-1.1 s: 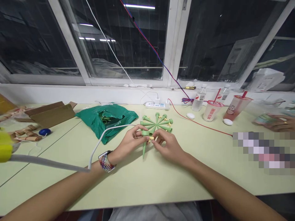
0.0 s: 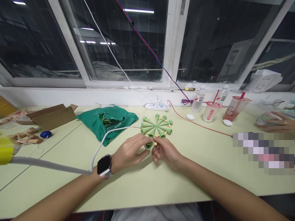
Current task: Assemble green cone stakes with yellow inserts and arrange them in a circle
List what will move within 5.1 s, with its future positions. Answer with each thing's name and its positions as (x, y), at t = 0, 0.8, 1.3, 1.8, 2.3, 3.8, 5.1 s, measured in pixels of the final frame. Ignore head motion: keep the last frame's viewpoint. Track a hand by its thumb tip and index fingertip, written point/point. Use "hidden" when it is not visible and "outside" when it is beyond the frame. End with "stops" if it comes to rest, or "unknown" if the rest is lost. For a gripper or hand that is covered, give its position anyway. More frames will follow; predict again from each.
small yellow insert: (155, 144) (153, 143) (152, 142) (151, 140) (152, 142) (153, 141) (155, 138)
left hand: (150, 150)/(152, 143) (149, 153)/(152, 148) (151, 142)/(151, 137) (151, 141)/(150, 134) (149, 143)/(149, 136) (146, 148)/(153, 140) (154, 142)/(149, 136)
right hand: (153, 136)/(155, 149) (150, 137)/(157, 149) (152, 144)/(154, 148) (152, 141)/(154, 148) (153, 137)/(157, 147) (152, 136)/(157, 146) (153, 141)/(155, 144)

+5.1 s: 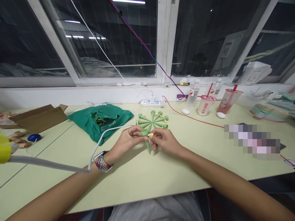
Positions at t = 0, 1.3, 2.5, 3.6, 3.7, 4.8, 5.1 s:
green cone stake: (147, 138) (141, 133) (147, 114) stops
small yellow insert: (151, 134) (147, 127) hidden hidden hidden hidden hidden
left hand: (149, 139)/(145, 133) (145, 128)/(144, 126) (133, 123)/(136, 119) (135, 124)/(139, 123) (135, 124)/(138, 122) (138, 127)/(140, 125) (138, 127)/(140, 126)
right hand: (149, 137)/(151, 141) (150, 130)/(151, 127) (147, 109)/(149, 108) (148, 113)/(149, 113) stops

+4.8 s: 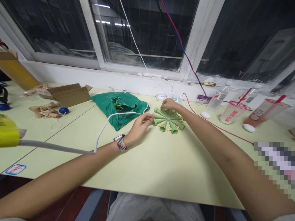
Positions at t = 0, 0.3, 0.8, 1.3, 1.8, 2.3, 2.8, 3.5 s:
left hand: (153, 120)/(155, 118) (154, 120)/(155, 119) (165, 138)/(155, 146) (161, 153)/(151, 152) stops
right hand: (162, 108)/(162, 108) (163, 106)/(162, 106) (179, 133)/(189, 141) (173, 150)/(182, 154) stops

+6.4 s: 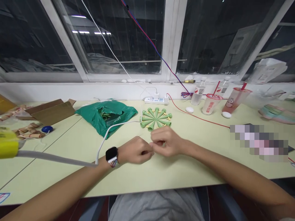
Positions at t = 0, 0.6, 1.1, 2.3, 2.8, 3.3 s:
right hand: (150, 147)/(163, 147) (158, 148)/(165, 149) stops

